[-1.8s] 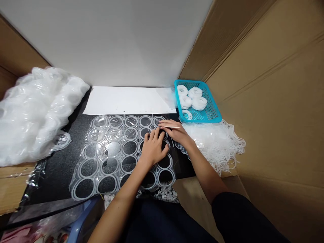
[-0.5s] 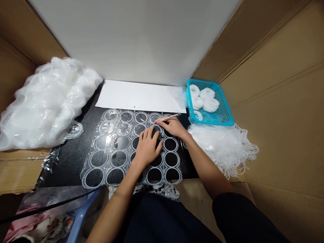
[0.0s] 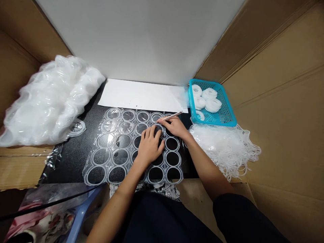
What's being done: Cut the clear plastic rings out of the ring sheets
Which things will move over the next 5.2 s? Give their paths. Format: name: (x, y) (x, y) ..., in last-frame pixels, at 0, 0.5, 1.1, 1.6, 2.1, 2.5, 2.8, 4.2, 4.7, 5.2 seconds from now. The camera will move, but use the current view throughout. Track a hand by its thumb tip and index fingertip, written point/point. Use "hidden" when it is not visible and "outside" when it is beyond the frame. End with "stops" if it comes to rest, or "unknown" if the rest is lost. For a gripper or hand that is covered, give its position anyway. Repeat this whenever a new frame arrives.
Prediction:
white craft knife: (170, 117) (167, 124) (181, 103) (174, 129) (178, 123) (187, 129) (239, 145) (155, 151) (157, 154) (155, 158)
clear plastic ring: hidden hidden hidden (156, 131) (157, 133) (162, 135) (147, 137) (141, 156) stops
left hand: (163, 140)/(161, 132) (163, 140)/(162, 131) (162, 140)/(162, 133) (159, 150)/(160, 142) (155, 134)/(155, 133) (158, 137)/(156, 137) (148, 135)/(146, 131) (138, 159)/(140, 150) (137, 165)/(140, 160) (134, 171)/(138, 164)
right hand: (159, 120)/(157, 122) (159, 123)/(154, 123) (170, 101)/(166, 100) (160, 132)/(157, 133) (163, 128)/(159, 129) (173, 130)/(168, 131) (211, 140)/(210, 142) (144, 152)/(138, 152) (143, 152)/(137, 151) (140, 162)/(137, 164)

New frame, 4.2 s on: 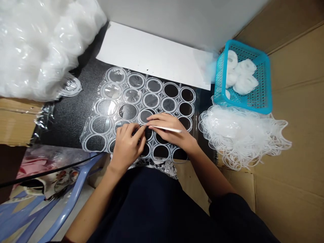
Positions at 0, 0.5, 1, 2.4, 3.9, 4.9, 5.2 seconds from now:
white craft knife: (165, 128) (168, 131) (164, 135) (158, 155) (150, 132) (228, 94) (255, 81)
left hand: (143, 134)/(147, 125) (141, 140)/(145, 135) (138, 146)/(143, 139) (138, 145)/(141, 139) (141, 138)/(143, 133) (141, 135)/(143, 124) (145, 132)/(145, 123)
right hand: (151, 127)/(145, 126) (151, 127)/(143, 125) (146, 138)/(142, 139) (147, 143)/(140, 140) (153, 126)/(147, 122) unknown

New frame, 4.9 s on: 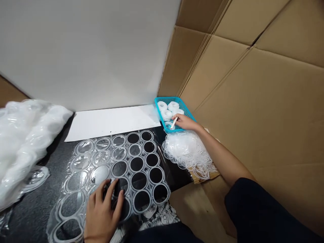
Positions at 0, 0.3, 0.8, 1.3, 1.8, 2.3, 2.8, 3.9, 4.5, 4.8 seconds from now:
white craft knife: (166, 129) (174, 117) (149, 143) (147, 156) (149, 125) (184, 149) (130, 147) (121, 136) (127, 135) (128, 134)
left hand: (118, 192)/(118, 179) (120, 187)/(119, 178) (143, 171)/(142, 160) (144, 169)/(141, 159) (143, 170)/(141, 161) (124, 174)/(122, 165) (121, 177)/(120, 167) (123, 174)/(124, 165) (121, 170)/(119, 159) (127, 162)/(125, 153)

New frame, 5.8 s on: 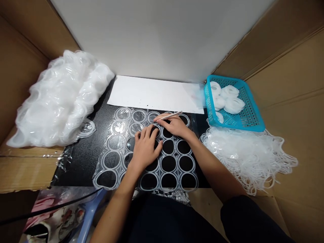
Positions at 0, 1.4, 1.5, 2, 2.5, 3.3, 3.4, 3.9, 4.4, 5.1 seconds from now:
white craft knife: (169, 116) (170, 119) (172, 117) (170, 118) (171, 117) (171, 117) (171, 117) (162, 130) (148, 110) (148, 126)
left hand: (161, 140)/(159, 130) (161, 140)/(159, 130) (161, 140)/(159, 130) (161, 140)/(159, 130) (161, 140)/(159, 130) (161, 140)/(159, 130) (161, 140)/(159, 130) (161, 140)/(159, 129) (150, 143)/(151, 135) (139, 151)/(139, 141)
right hand: (157, 120)/(153, 122) (158, 122)/(154, 124) (159, 121)/(155, 124) (158, 121)/(153, 122) (158, 121)/(154, 123) (158, 121)/(155, 123) (158, 121)/(154, 123) (157, 124)/(151, 123) (140, 105)/(135, 108) (135, 133)/(131, 135)

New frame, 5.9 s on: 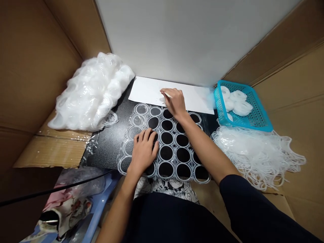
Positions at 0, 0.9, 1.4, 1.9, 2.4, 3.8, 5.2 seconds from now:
white craft knife: (167, 95) (167, 107) (160, 121) (153, 101) (152, 103) (148, 116) (142, 116)
left hand: (157, 142)/(157, 134) (160, 130)/(160, 123) (160, 130)/(159, 122) (155, 127)/(153, 119) (150, 129)/(148, 120) (141, 139)/(141, 132) (141, 139)/(140, 130)
right hand: (161, 95)/(156, 95) (156, 114)/(153, 116) (156, 114)/(152, 113) (144, 101)/(140, 104) (141, 110)/(139, 113) (137, 123)/(134, 125) (134, 121)/(132, 123)

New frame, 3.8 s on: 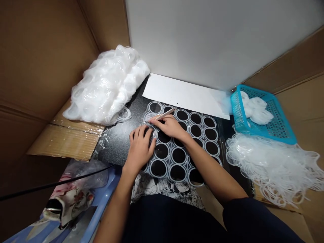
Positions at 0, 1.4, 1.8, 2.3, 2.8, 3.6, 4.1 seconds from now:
white craft knife: (164, 115) (156, 114) (162, 114) (162, 115) (161, 99) outside (321, 119)
right hand: (151, 120)/(147, 122) (148, 118)/(146, 121) (150, 120)/(147, 121) (151, 120)/(147, 122) (160, 95)/(156, 95) (318, 155)/(308, 160) (288, 118)/(274, 123)

